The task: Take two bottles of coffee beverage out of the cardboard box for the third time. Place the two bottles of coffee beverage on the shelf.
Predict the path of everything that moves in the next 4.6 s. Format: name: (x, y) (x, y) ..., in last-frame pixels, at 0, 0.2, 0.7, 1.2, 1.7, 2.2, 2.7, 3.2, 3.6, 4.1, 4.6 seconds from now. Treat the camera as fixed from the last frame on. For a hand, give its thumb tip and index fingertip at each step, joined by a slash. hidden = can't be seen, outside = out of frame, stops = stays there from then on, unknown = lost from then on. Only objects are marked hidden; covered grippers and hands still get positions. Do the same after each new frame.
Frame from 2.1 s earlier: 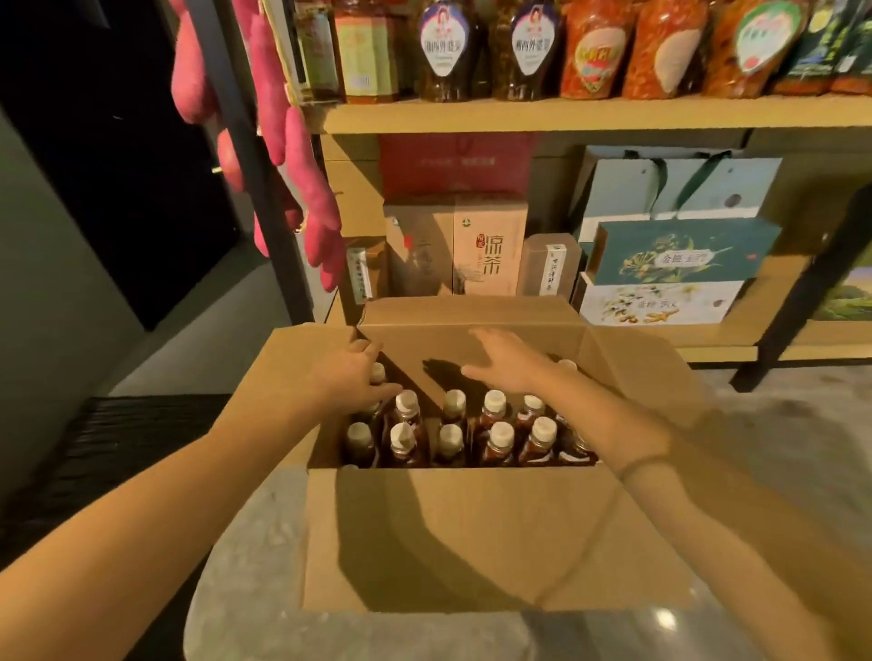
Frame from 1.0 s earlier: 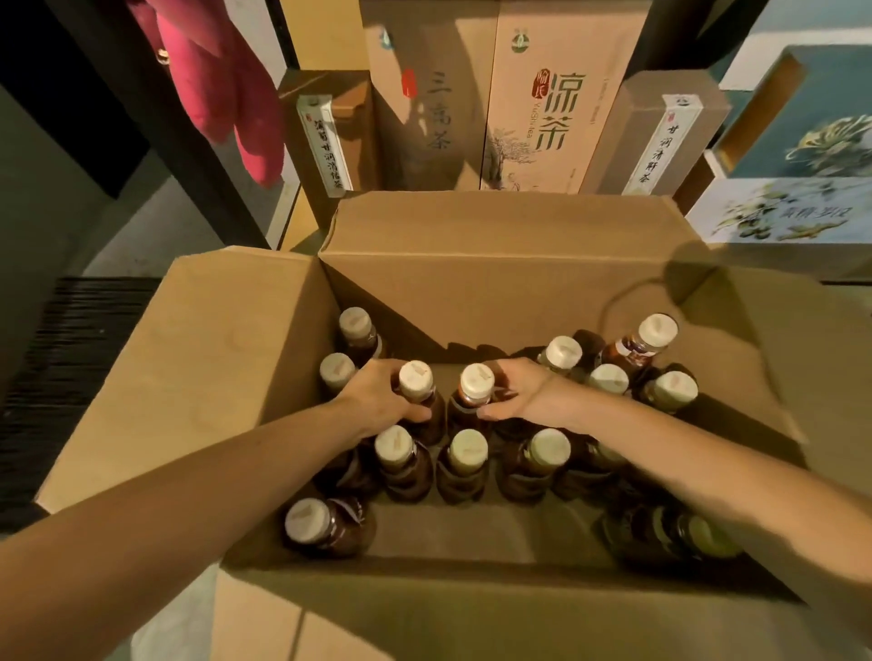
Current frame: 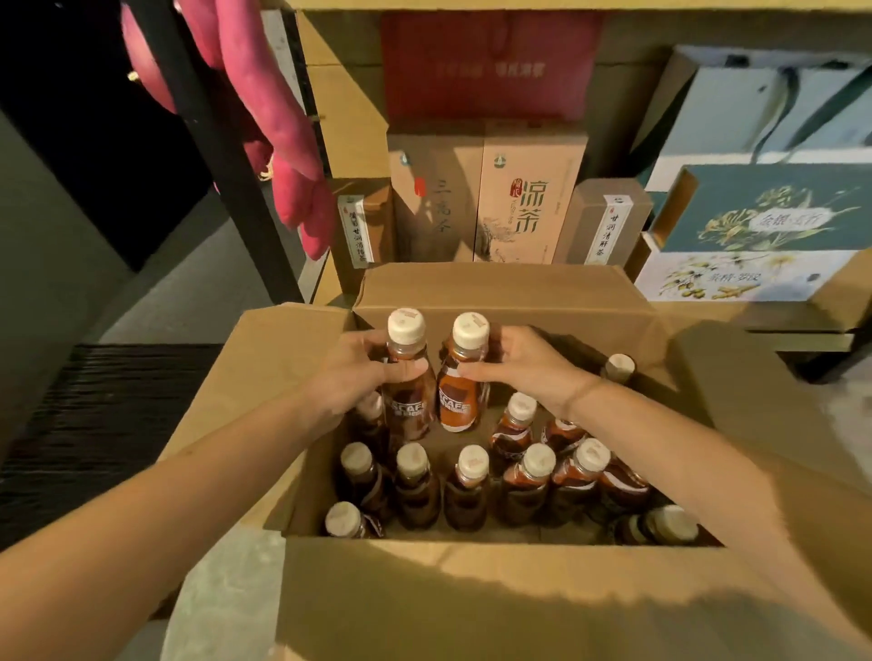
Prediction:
Nescafe coffee bottle: (407, 384) (375, 321) outside hidden hidden hidden hidden hidden hidden outside outside
Nescafe coffee bottle: (462, 379) (449, 314) outside hidden hidden hidden hidden hidden hidden outside outside
left hand: (426, 364)/(417, 342) (398, 275)/(403, 264) outside unknown
right hand: (454, 372)/(450, 345) (437, 287)/(438, 258) outside unknown

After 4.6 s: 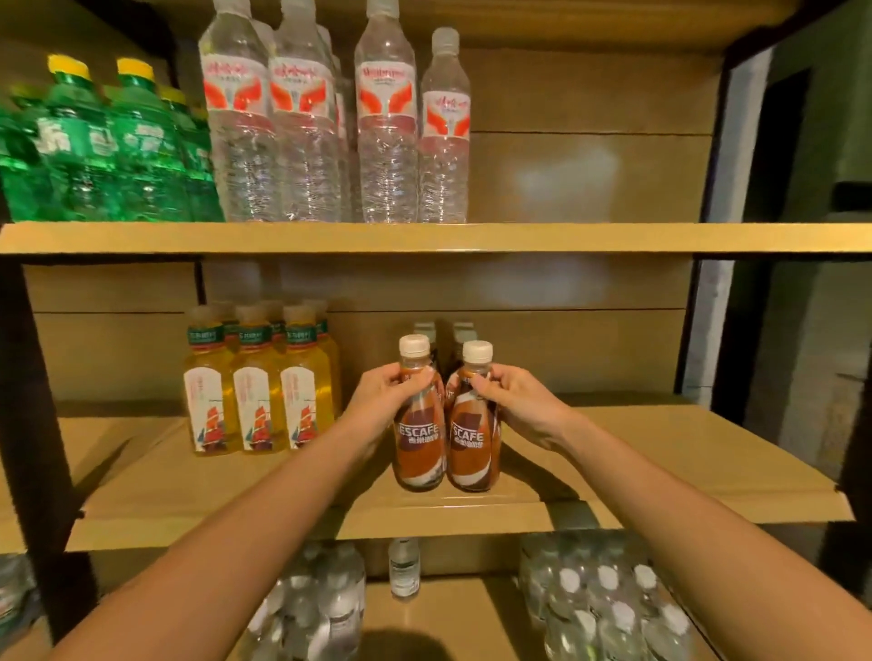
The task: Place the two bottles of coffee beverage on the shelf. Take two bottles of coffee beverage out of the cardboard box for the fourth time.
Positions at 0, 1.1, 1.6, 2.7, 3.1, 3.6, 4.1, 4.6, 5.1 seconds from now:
Nescafe coffee bottle: (420, 418) (424, 412) (422, 404) (509, 437) hidden hidden hidden hidden hidden
Nescafe coffee bottle: (474, 421) (470, 412) (467, 404) hidden hidden hidden hidden hidden hidden
left hand: (433, 371)/(432, 368) (444, 454)/(415, 448) (443, 445)/(409, 434) outside unknown
right hand: (465, 379)/(454, 381) (459, 453)/(475, 444) (451, 443)/(473, 437) outside unknown

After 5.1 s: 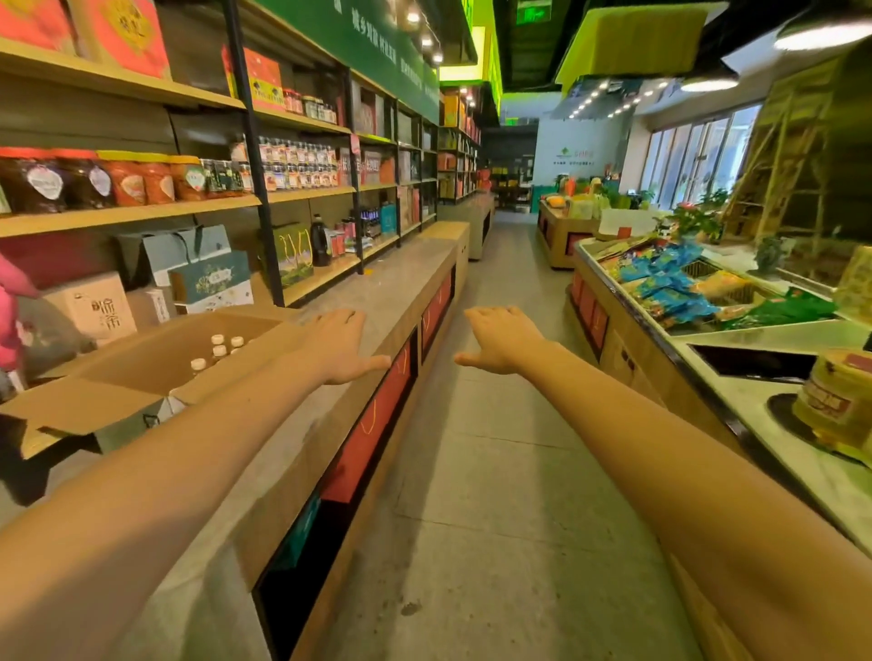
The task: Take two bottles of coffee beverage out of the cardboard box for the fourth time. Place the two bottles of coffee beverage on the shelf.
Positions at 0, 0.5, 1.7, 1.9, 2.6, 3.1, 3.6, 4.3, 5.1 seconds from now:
Nescafe coffee bottle: hidden hidden (209, 370) (209, 370) (208, 374) (194, 353) (146, 270) (31, 342) hidden
Nescafe coffee bottle: hidden hidden (226, 354) (226, 354) (220, 370) (204, 351) (167, 258) (38, 292) hidden
left hand: (391, 350)/(362, 309) (346, 282)/(324, 257) (205, 345)/(176, 336) (209, 360)/(180, 357) (215, 379)/(207, 378) (192, 356)/(186, 353) (134, 254)/(119, 261) outside unknown
right hand: (450, 351)/(468, 315) (379, 282)/(389, 264) (226, 338)/(215, 331) (221, 355)/(208, 348) (220, 371)/(209, 375) (196, 348)/(188, 354) (140, 253)/(138, 249) outside unknown

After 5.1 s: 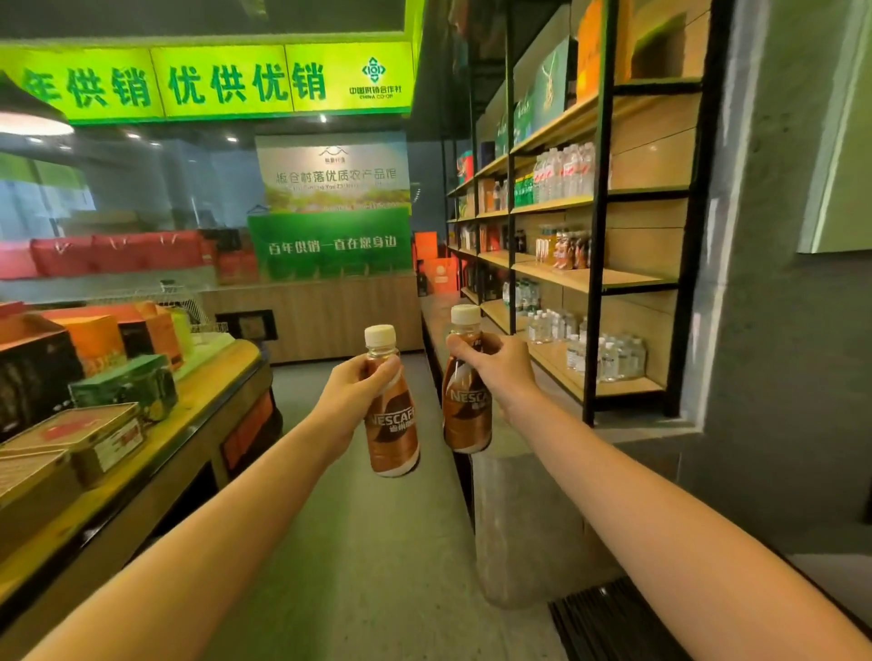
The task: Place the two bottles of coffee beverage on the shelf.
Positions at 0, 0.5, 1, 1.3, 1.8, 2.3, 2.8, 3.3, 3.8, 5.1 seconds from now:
Nescafe coffee bottle: (390, 408) (395, 314) (392, 287) (417, 283) (476, 263) (534, 252) (554, 253) (560, 252) (580, 256) (558, 243)
Nescafe coffee bottle: (466, 386) (435, 313) (420, 290) (435, 280) (490, 263) (534, 249) (555, 250) (562, 252) (576, 254) (562, 240)
left hand: (398, 357)/(400, 361) (400, 282)/(399, 285) (396, 268)/(398, 270) (420, 266)/(423, 268) (479, 249)/(482, 251) (539, 241)/(544, 242) (563, 242)/(570, 243) (560, 258)/(571, 255) (576, 269)/(581, 275) (559, 251)/(570, 247)
right hand: (445, 335)/(454, 338) (420, 283)/(425, 285) (411, 271)/(415, 273) (430, 263)/(432, 266) (486, 250)/(488, 251) (541, 238)/(542, 239) (569, 241)/(573, 244) (567, 258)/(584, 259) (577, 272)/(588, 276) (563, 260)/(576, 259)

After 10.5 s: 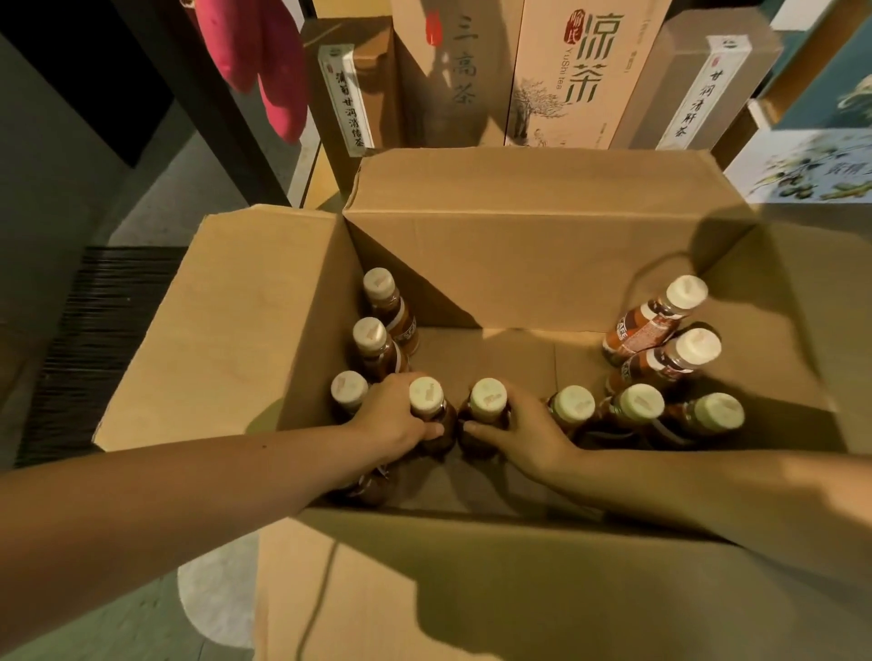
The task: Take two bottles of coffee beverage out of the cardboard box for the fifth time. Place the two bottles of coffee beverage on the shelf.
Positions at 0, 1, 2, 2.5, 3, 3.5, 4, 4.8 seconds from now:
Nescafe coffee bottle: (433, 420) outside hidden hidden hidden hidden outside outside
Nescafe coffee bottle: (481, 421) outside hidden hidden hidden hidden outside outside
left hand: (443, 425)/(438, 384) outside unknown
right hand: (462, 422)/(466, 387) outside unknown

